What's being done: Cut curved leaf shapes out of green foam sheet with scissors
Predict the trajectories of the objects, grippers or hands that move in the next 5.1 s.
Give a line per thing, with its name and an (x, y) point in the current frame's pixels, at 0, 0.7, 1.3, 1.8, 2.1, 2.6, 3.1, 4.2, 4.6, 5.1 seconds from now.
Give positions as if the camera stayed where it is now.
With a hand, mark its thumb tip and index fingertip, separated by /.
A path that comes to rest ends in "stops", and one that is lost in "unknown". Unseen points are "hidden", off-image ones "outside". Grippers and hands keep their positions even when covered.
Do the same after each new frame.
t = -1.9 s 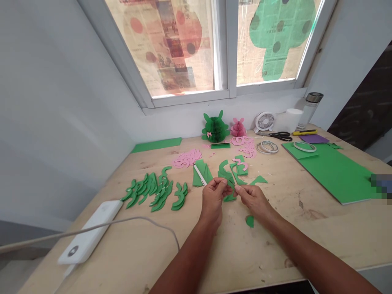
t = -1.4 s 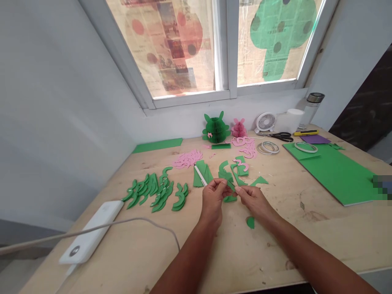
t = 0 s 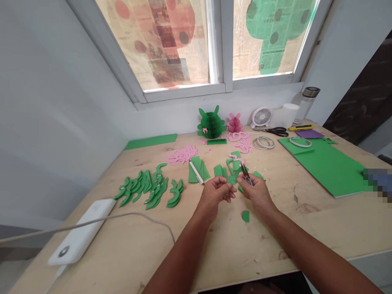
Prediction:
small thread snips: (246, 174) (233, 183) (233, 184) stops
small green foam leaf piece: (232, 181) (223, 180) (224, 179) (224, 181) (225, 182) (225, 182) (225, 183) stops
left hand: (235, 184)/(228, 185) (224, 177)/(219, 178) (225, 178)/(220, 179) (226, 179)/(220, 179) (227, 180)/(221, 180) (227, 180)/(221, 179) (226, 179)/(221, 181) (225, 178)/(220, 182) stops
right hand: (237, 177)/(239, 182) (233, 179)/(229, 192) (233, 180)/(229, 194) stops

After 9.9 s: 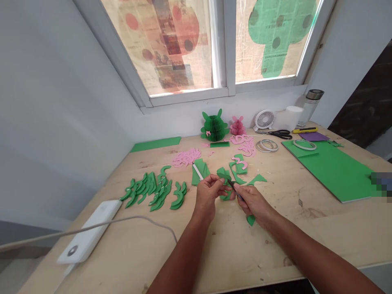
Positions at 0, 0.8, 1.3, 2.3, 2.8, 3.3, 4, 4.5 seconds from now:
small thread snips: (235, 189) (234, 188) (234, 188) (240, 180) (247, 179) stops
left hand: (227, 180)/(220, 181) (227, 180)/(220, 182) (226, 180)/(220, 182) (226, 179)/(219, 182) (228, 181)/(223, 184) (233, 184)/(230, 184) stops
right hand: (234, 184)/(232, 199) (234, 184)/(232, 199) (234, 183)/(233, 199) (239, 179)/(237, 190) (237, 183)/(241, 187) (237, 184)/(242, 188) (235, 184)/(241, 189) (235, 185)/(238, 189)

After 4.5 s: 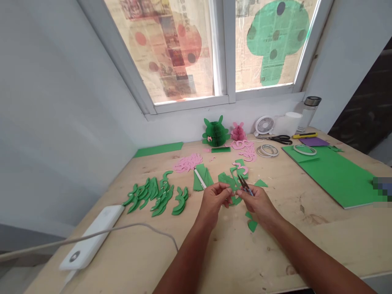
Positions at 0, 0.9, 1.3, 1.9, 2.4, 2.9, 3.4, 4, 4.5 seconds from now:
small green foam leaf piece: (234, 190) (235, 181) (232, 183) stops
right hand: (236, 190)/(239, 194) (241, 187)/(248, 195) (240, 187)/(244, 193) (240, 187)/(243, 195) (237, 191)/(240, 196) (238, 188)/(242, 195) (241, 186)/(241, 193) (236, 192)/(239, 195) (239, 187)/(242, 193)

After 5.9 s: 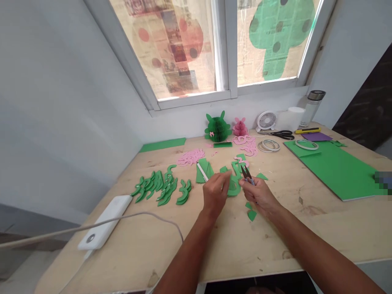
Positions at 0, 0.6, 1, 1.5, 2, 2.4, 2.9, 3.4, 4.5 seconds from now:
small green foam leaf piece: (233, 176) (224, 191) (226, 194) (180, 190) (170, 193) (170, 188) hidden hidden hidden
left hand: (229, 178)/(232, 174) (228, 183)/(229, 187) (232, 189)/(230, 193) (187, 192)/(187, 196) (177, 200)/(178, 205) (177, 198)/(178, 197) (221, 194)/(222, 192) (226, 196)/(226, 194) (221, 200)/(220, 198)

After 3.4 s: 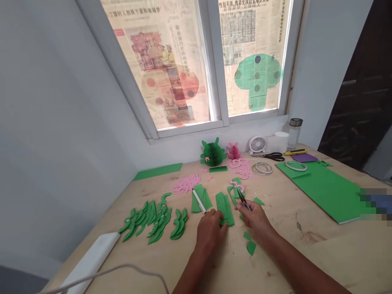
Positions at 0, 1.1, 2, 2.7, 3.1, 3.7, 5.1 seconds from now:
left hand: (223, 226)/(223, 223) (218, 231)/(218, 229) (223, 224)/(221, 217) (220, 222)/(221, 219) (222, 222)/(220, 214) (221, 221)/(220, 212) (219, 214)/(222, 213)

